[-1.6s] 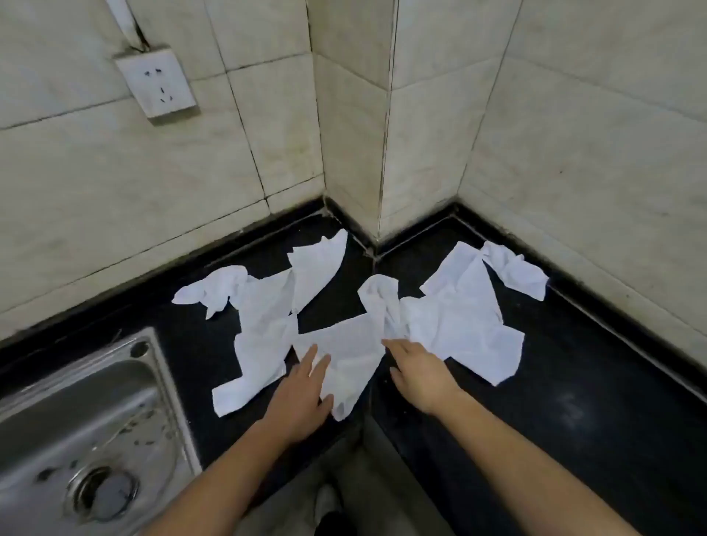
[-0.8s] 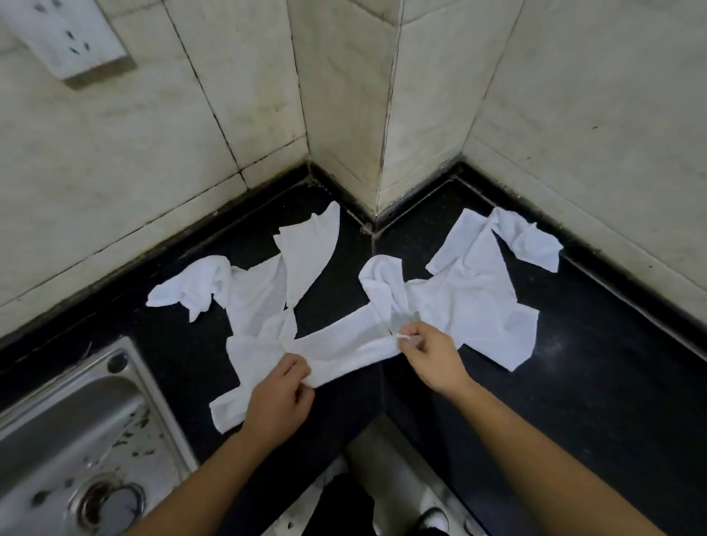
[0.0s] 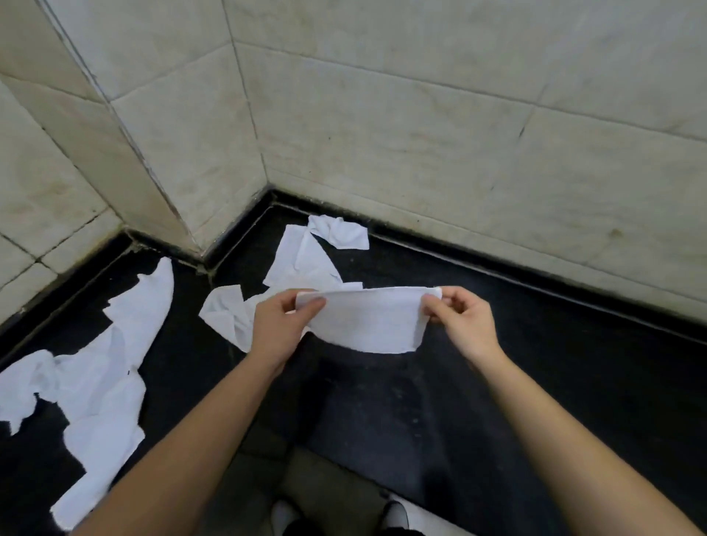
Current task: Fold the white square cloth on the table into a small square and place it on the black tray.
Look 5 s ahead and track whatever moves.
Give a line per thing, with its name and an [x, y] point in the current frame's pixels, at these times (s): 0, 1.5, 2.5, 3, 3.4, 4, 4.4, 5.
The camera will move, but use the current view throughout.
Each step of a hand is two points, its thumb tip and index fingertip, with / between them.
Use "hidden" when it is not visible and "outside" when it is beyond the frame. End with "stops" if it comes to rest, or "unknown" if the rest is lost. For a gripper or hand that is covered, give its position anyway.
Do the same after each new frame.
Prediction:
white square cloth: [368, 318] [377, 393] [373, 386] [370, 391] [380, 390] [377, 392] [385, 382] [398, 363]
left hand: [322, 299]/[321, 296] [329, 366]/[328, 365] [341, 398]/[336, 368] [341, 401]/[333, 369] [341, 388]/[335, 368] [403, 378]/[413, 338] [412, 354]/[412, 345] [370, 393]/[374, 390]
right hand: [425, 300]/[426, 297] [434, 381]/[433, 386] [370, 388]/[379, 361] [392, 386]/[405, 358] [429, 405]/[444, 400] [426, 406]/[425, 401] [437, 389]/[437, 377] [428, 401]/[426, 394]

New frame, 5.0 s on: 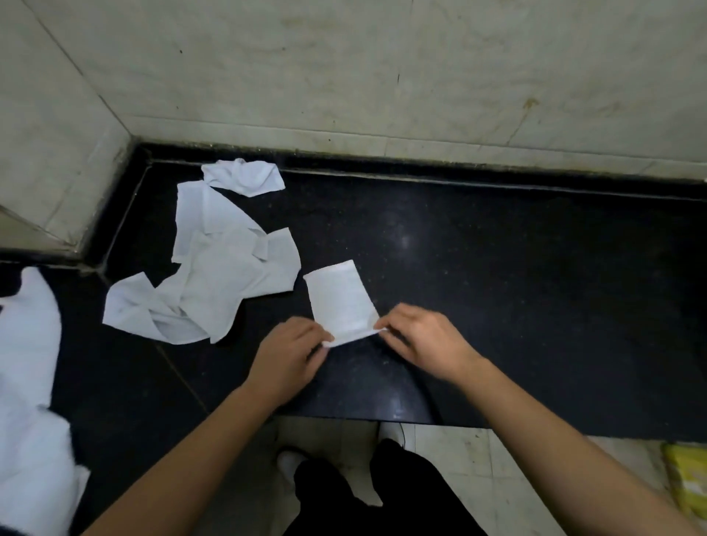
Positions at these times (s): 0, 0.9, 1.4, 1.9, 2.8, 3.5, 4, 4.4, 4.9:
white square cloth: [342, 304] [338, 330] [340, 326] [338, 327] [344, 343] [343, 360] [359, 316] [402, 296] [589, 390]
left hand: [323, 344]/[326, 340] [311, 314]/[309, 309] [312, 308]/[302, 298] [328, 360]/[316, 330] [324, 356]/[312, 346] [325, 340]/[327, 332] [342, 310]/[339, 302] [379, 264]/[381, 250] [584, 358]/[591, 320]
right hand: [382, 331]/[379, 325] [359, 302]/[357, 300] [363, 295]/[367, 288] [354, 353]/[359, 321] [380, 341]/[391, 325] [368, 341]/[371, 337] [387, 295]/[376, 292] [440, 276]/[433, 264] [650, 397]/[635, 382]

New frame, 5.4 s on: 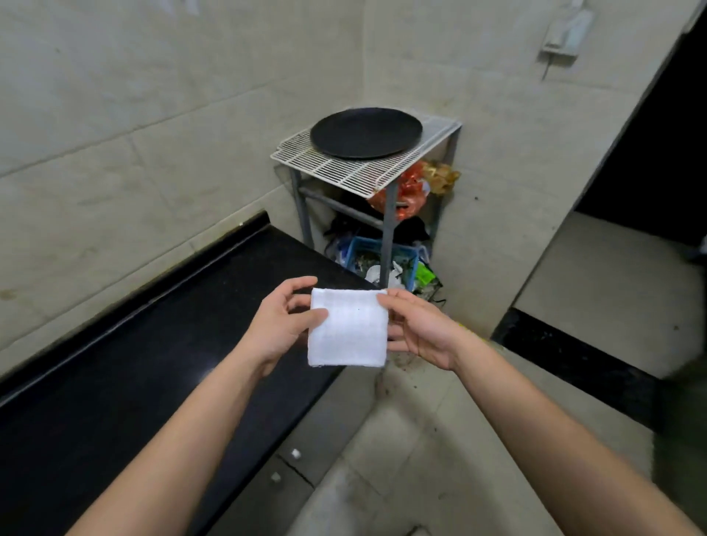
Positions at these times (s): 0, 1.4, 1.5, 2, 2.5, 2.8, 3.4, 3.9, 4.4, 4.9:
white square cloth: [348, 327] [360, 129] [355, 129] [352, 137] [357, 131] [353, 125] hidden hidden hidden hidden
left hand: [325, 313]/[317, 282] [336, 123]/[332, 120] [333, 123]/[327, 123] [340, 134]/[321, 135] [339, 126]/[323, 124] [329, 135]/[303, 139] [254, 289]/[202, 314] outside unknown
right hand: [376, 297]/[373, 302] [363, 107]/[359, 110] [356, 107]/[352, 111] [363, 129]/[355, 122] [364, 121]/[355, 111] [348, 119]/[336, 107] [257, 235]/[220, 218] outside outside unknown

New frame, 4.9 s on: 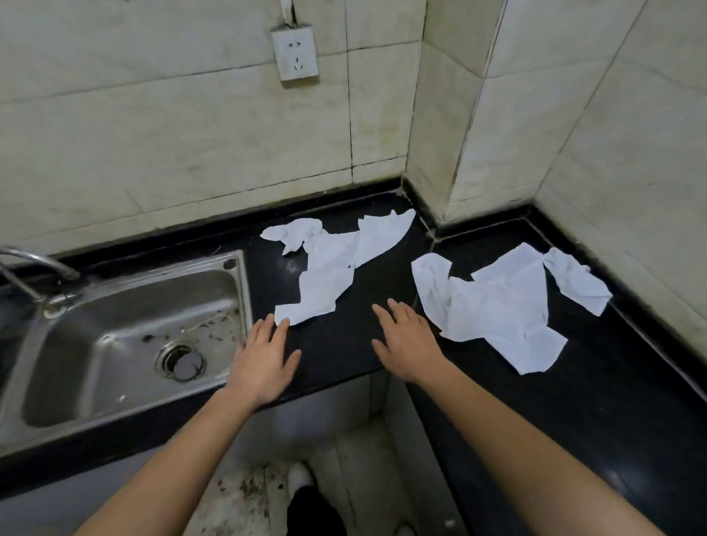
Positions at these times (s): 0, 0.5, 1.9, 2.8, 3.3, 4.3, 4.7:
white square cloth: [317, 294] [313, 297] [345, 237] [335, 333] [336, 323] [331, 325] [332, 328]
left hand: [298, 346]/[283, 314] [295, 273]/[290, 261] [306, 221]/[308, 214] [289, 351]/[295, 349] [292, 297]/[294, 297] [307, 323]/[305, 302] [309, 336]/[302, 316]
right hand: [374, 336]/[378, 299] [337, 286]/[342, 267] [394, 221]/[393, 219] [378, 352]/[376, 348] [376, 300]/[377, 297] [346, 325]/[357, 301] [348, 322]/[357, 298]

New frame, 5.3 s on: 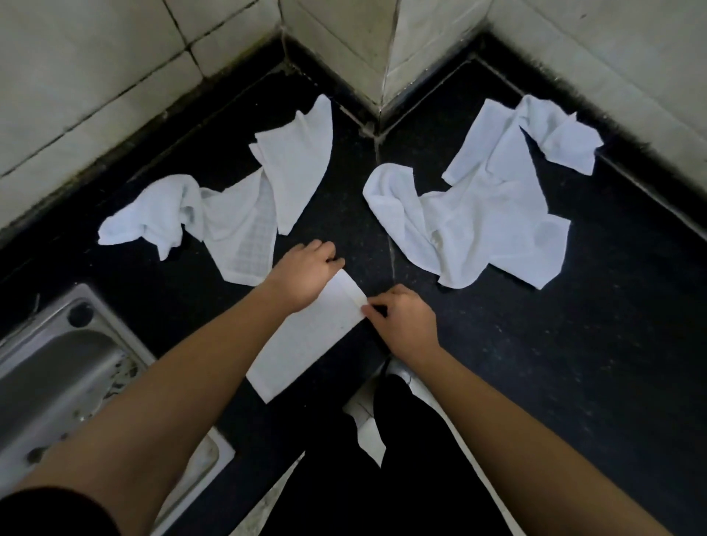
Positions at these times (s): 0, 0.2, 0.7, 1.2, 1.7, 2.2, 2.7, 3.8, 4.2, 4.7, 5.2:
white square cloth: [310, 335] [307, 337] [328, 223] [325, 326] [319, 315] [316, 296] [313, 293] [318, 300] [314, 297] [316, 298] [316, 302]
left hand: [312, 271]/[342, 248] [310, 281]/[326, 275] [292, 186]/[294, 164] [306, 405]/[314, 395] [297, 346]/[297, 334] [282, 279]/[275, 276] [288, 305]/[268, 300] [290, 297]/[268, 288] [282, 296]/[263, 286] [300, 319]/[289, 286] [312, 277]/[314, 255]
right hand: [366, 306]/[367, 301] [366, 308]/[370, 309] [374, 197]/[372, 184] [369, 378]/[364, 374] [353, 323]/[348, 316] [337, 262]/[339, 255] [340, 298]/[345, 302] [338, 268]/[342, 271] [337, 263]/[343, 249] [333, 310]/[334, 271] [339, 313]/[349, 310]

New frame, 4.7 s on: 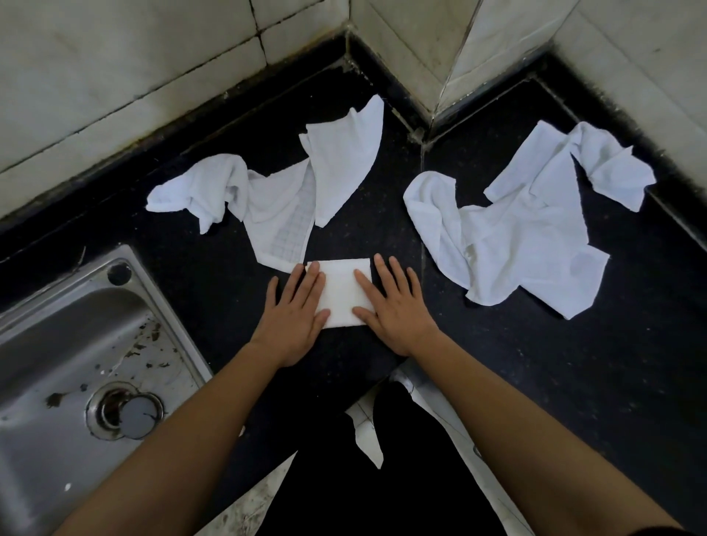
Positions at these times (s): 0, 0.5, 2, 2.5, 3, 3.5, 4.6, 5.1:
white square cloth: [342, 292] [342, 296] outside outside hidden hidden outside hidden
left hand: [325, 310]/[317, 276] [342, 270]/[346, 249] outside outside unknown
right hand: [358, 305]/[364, 268] [364, 310]/[373, 309] outside outside unknown

